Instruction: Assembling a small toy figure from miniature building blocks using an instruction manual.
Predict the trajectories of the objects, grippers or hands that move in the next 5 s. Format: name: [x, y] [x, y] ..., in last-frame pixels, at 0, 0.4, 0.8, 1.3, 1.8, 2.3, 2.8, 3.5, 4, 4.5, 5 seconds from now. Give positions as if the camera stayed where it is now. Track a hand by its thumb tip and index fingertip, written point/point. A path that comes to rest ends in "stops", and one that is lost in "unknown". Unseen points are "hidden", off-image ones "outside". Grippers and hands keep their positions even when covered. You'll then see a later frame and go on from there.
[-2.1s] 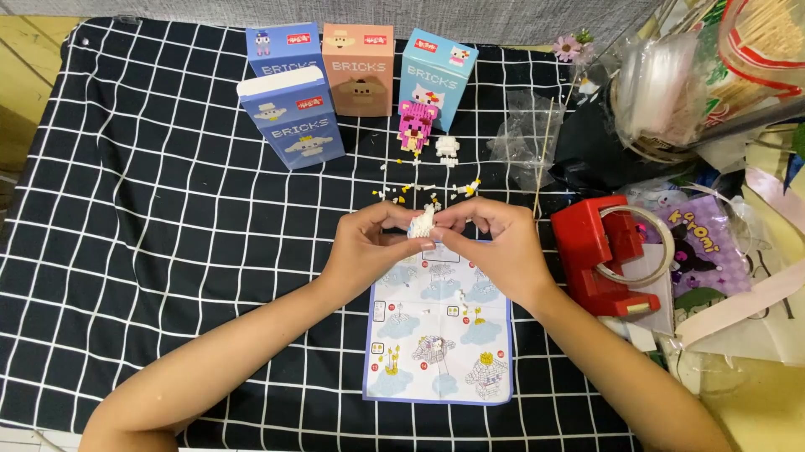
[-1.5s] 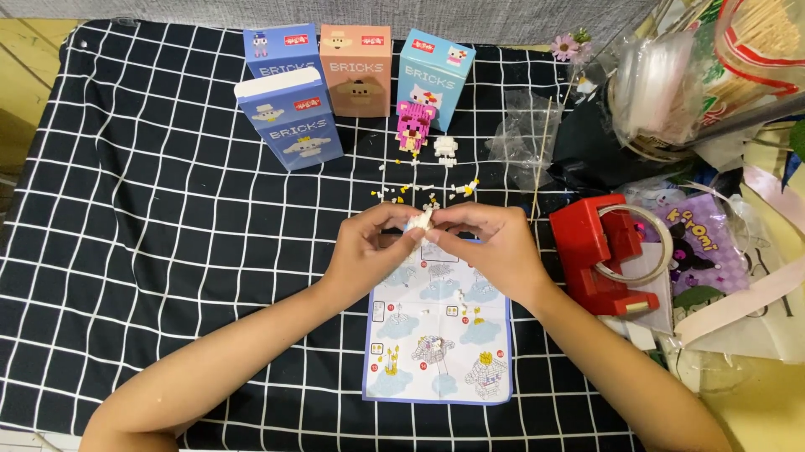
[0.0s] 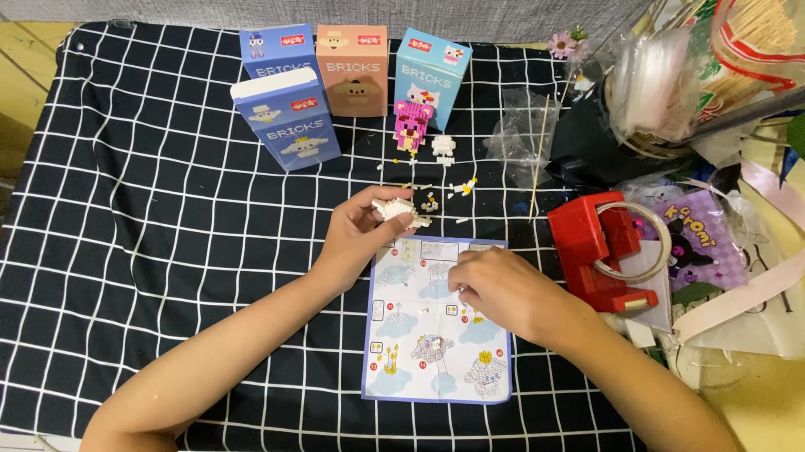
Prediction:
white mini-brick figure head: [399, 211] [406, 211] [412, 220] [422, 228] [422, 229] [412, 226] [413, 226] [412, 226] [413, 225] [413, 225] [413, 233]
tiny white brick: hidden hidden [454, 229] [437, 238] hidden hidden hidden hidden hidden hidden hidden
left hand: [410, 220]/[411, 196] [412, 223]/[416, 194] [420, 233]/[421, 195] [428, 248]/[428, 217] [431, 252]/[430, 218] [429, 247]/[426, 209] [428, 247]/[426, 212] [426, 244]/[425, 215] stops
right hand: [462, 294]/[462, 298] [459, 297]/[463, 302] [466, 238]/[453, 228] [449, 246]/[438, 231] [443, 247]/[445, 218] [433, 244]/[435, 220] [438, 240]/[433, 222] [438, 239]/[430, 229] [437, 238]/[429, 224] [441, 235]/[430, 228] [433, 245]/[425, 228]

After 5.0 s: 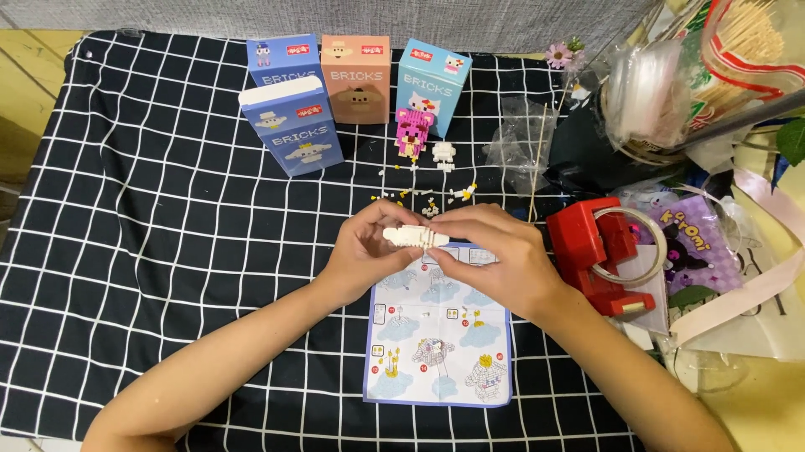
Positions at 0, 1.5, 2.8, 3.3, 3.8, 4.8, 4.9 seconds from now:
white mini-brick figure head: [415, 236] [436, 283] [430, 311] [428, 317] [425, 302] stops
left hand: [427, 252]/[422, 222] [438, 302]/[438, 268] [440, 323]/[447, 302] [444, 337]/[442, 305] [438, 317]/[439, 290] [441, 317]/[447, 291] [440, 315]/[445, 289]
right hand: [434, 248]/[427, 231] [446, 298]/[448, 269] [449, 323]/[453, 299] [449, 331]/[448, 306] [443, 316]/[451, 307] [455, 314]/[452, 313] [455, 314]/[449, 314]

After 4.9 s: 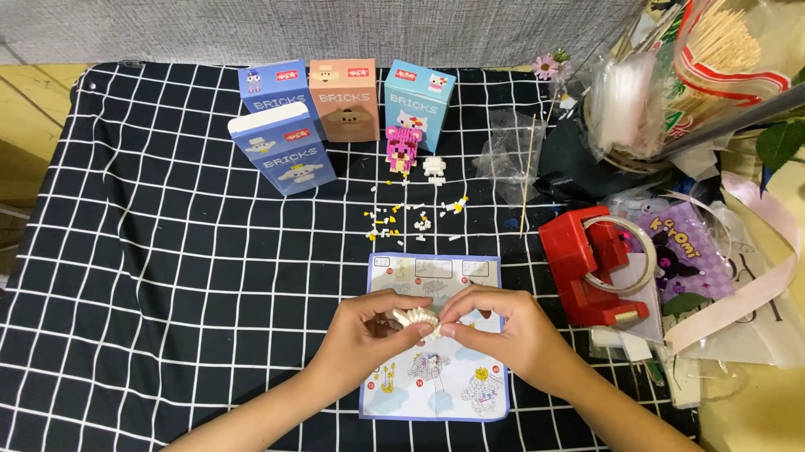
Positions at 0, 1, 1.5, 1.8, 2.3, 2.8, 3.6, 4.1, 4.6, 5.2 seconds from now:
white mini-brick figure head: [419, 320] [413, 319] [407, 320] [411, 323] [415, 326] [414, 329] [423, 312] [400, 276] [407, 285] [419, 313]
tiny white brick: hidden hidden hidden hidden hidden hidden hidden [460, 336] [454, 323] [439, 312]
left hand: [430, 330]/[435, 304] [430, 336]/[432, 304] [423, 334]/[426, 309] [426, 339]/[433, 310] [429, 342]/[426, 315] [427, 347]/[421, 272] [428, 328]/[429, 309] [394, 285]/[390, 276] [398, 293]/[403, 275] [414, 311]/[420, 299]
right hand: [444, 329]/[439, 329] [432, 339]/[435, 327] [431, 339]/[431, 320] [433, 340]/[437, 327] [440, 341]/[441, 335] [438, 342]/[442, 328] [438, 323]/[435, 293] [464, 331]/[465, 329] [458, 328]/[454, 330] [451, 323]/[442, 312]

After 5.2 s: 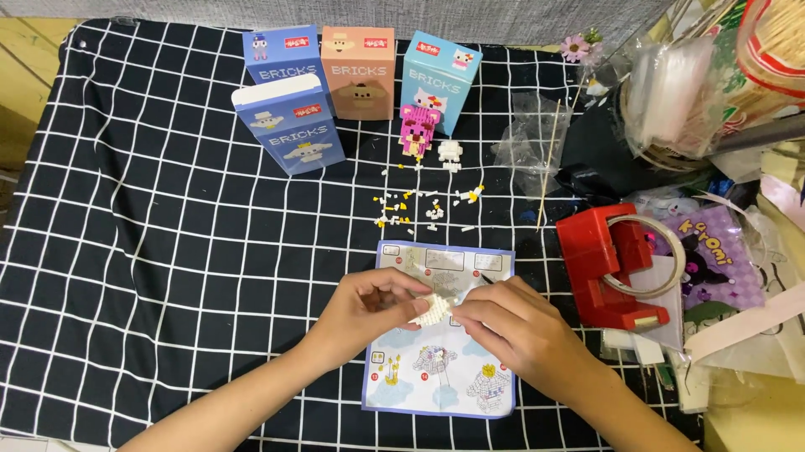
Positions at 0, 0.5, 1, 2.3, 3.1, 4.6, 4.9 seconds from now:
white mini-brick figure head: [431, 310] [433, 312] [430, 311] [428, 318] [430, 321] [428, 291] [437, 320]
left hand: [427, 308]/[434, 295] [428, 311]/[433, 300] [425, 308]/[430, 302] [443, 343]/[446, 315] [443, 342]/[449, 320] [423, 313]/[429, 278] [437, 338]/[447, 309]
right hand: [465, 321]/[457, 310] [463, 324]/[455, 311] [460, 326]/[451, 310] [446, 325]/[454, 317] [449, 334]/[461, 324] stops

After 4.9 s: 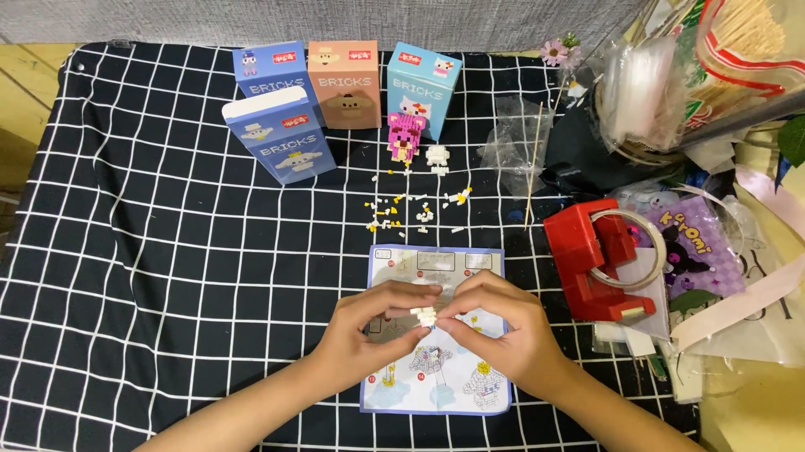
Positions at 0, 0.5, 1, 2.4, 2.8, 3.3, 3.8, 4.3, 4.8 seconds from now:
white mini-brick figure head: [425, 316] [427, 320] [433, 321] [425, 331] [423, 327] [414, 326] [415, 333] [396, 270] [401, 290]
left hand: [426, 334]/[434, 305] [430, 337]/[440, 304] [426, 337]/[442, 294] [430, 348]/[426, 319] [429, 339]/[424, 320] [431, 340]/[428, 314] [432, 346]/[429, 325] [392, 273]/[388, 261] [412, 313]/[406, 278]
right hand: [441, 325]/[438, 317] [443, 325]/[440, 321] [443, 333]/[436, 300] [442, 337]/[437, 316] [441, 335]/[432, 306] [439, 337]/[432, 316] [436, 347]/[433, 327] [452, 343]/[438, 327] [436, 369]/[442, 368]

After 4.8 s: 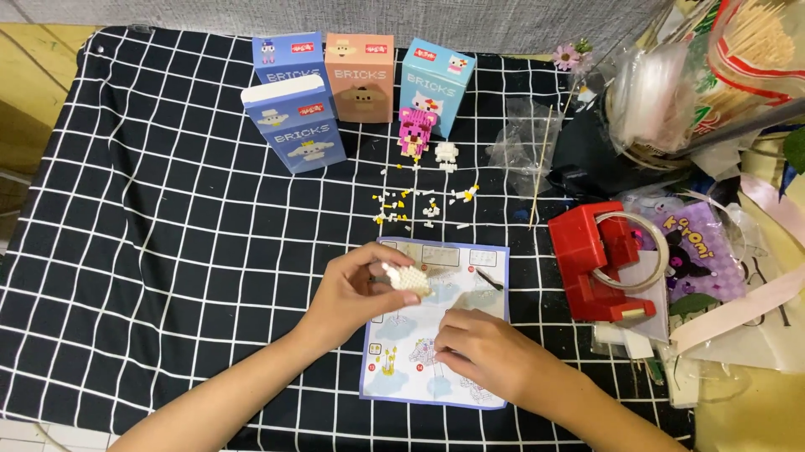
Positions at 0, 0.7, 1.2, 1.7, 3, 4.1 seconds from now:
white mini-brick figure head: [407, 279] [413, 303] [415, 309] [418, 317] [420, 326] [429, 325]
tiny white brick: hidden hidden [462, 305] [453, 322] hidden hidden
left hand: [417, 302]/[412, 267] [421, 332]/[411, 290] [423, 341]/[412, 294] [423, 351]/[417, 303] [432, 360]/[426, 313] [429, 321]/[447, 303]
right hand: [437, 360]/[443, 360] [440, 359]/[442, 359] [473, 312]/[462, 300] [459, 334]/[448, 313] [443, 339]/[437, 321] [448, 335]/[439, 330]

